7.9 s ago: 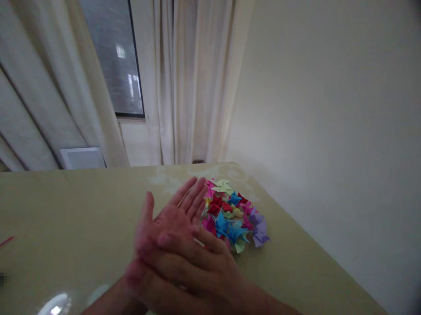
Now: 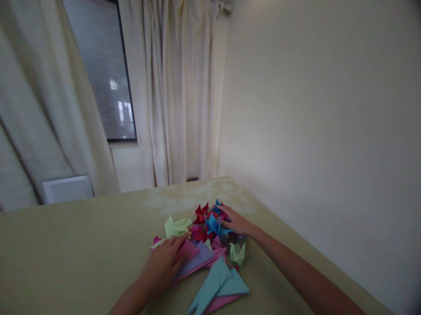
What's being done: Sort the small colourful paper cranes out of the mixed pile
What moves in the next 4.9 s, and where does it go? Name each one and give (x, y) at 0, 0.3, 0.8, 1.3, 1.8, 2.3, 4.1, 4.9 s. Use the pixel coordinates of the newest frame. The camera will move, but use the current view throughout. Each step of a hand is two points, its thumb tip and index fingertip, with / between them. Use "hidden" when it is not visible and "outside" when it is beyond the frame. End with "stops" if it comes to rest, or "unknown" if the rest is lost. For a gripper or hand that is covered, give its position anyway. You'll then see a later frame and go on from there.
pile of colourful origami: (205, 245) (183, 257) (176, 259) (169, 248) (163, 239) (158, 257) (153, 273) (162, 257)
light green paper pinwheel: (175, 229) (148, 269) (164, 277) (106, 252) (134, 264) (166, 279) (175, 250) (152, 232)
magenta paper pinwheel: (159, 242) (148, 298) (197, 242) (161, 229) (163, 226) (133, 240) (112, 305) (55, 306)
pink paper airplane: (222, 302) (222, 302) (222, 302) (208, 285) (207, 259) stops
left hand: (185, 251)/(189, 233) outside/(190, 281) (223, 292)/(230, 259) (164, 238)/(158, 217) (128, 289)/(129, 254) (188, 298)/(203, 278) outside/(192, 288) (138, 230)/(134, 216)
right hand: (215, 222)/(215, 206) (177, 226)/(179, 206) (200, 214)/(196, 211) (207, 267)/(206, 231) (187, 221)/(190, 202) (161, 235)/(159, 230) (138, 247)/(144, 247) (194, 244)/(193, 216)

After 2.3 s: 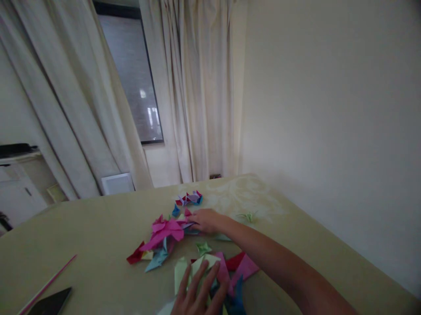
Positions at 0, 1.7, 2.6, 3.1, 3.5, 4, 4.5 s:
pile of colourful origami: (187, 249) (184, 264) (191, 250) (189, 252) (192, 259) (206, 258) (210, 267)
light green paper pinwheel: (196, 273) (203, 247) (181, 227) stops
magenta paper pinwheel: (166, 231) (153, 285) (115, 277) (110, 312) (124, 313) outside outside
pink paper airplane: (245, 268) (245, 268) (245, 268) (245, 268) (245, 268) (264, 290) (269, 295)
left hand: (217, 294)/(232, 278) (198, 306)/(221, 286) (169, 223)/(165, 210) (145, 292)/(152, 257) unknown
right hand: (189, 230)/(187, 225) (170, 238)/(175, 238) (221, 242)/(218, 214) (208, 223)/(206, 211) (201, 232)/(195, 218) (212, 232)/(200, 216) (207, 217)/(204, 203)

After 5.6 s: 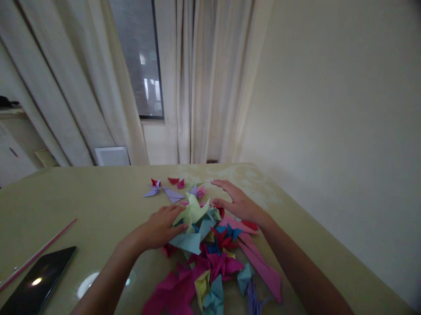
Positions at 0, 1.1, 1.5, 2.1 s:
pile of colourful origami: (205, 245) (197, 228) (189, 232) (200, 237)
light green paper pinwheel: (193, 211) (173, 204) stops
light blue paper airplane: (187, 241) (165, 216) (161, 213) (149, 239)
left hand: (189, 227)/(190, 210) (166, 200)/(166, 193) (149, 198)/(147, 191) (154, 198)/(152, 194)
right hand: (212, 203)/(209, 185) (199, 187)/(206, 185) (161, 190)/(164, 180) (216, 200)/(212, 189)

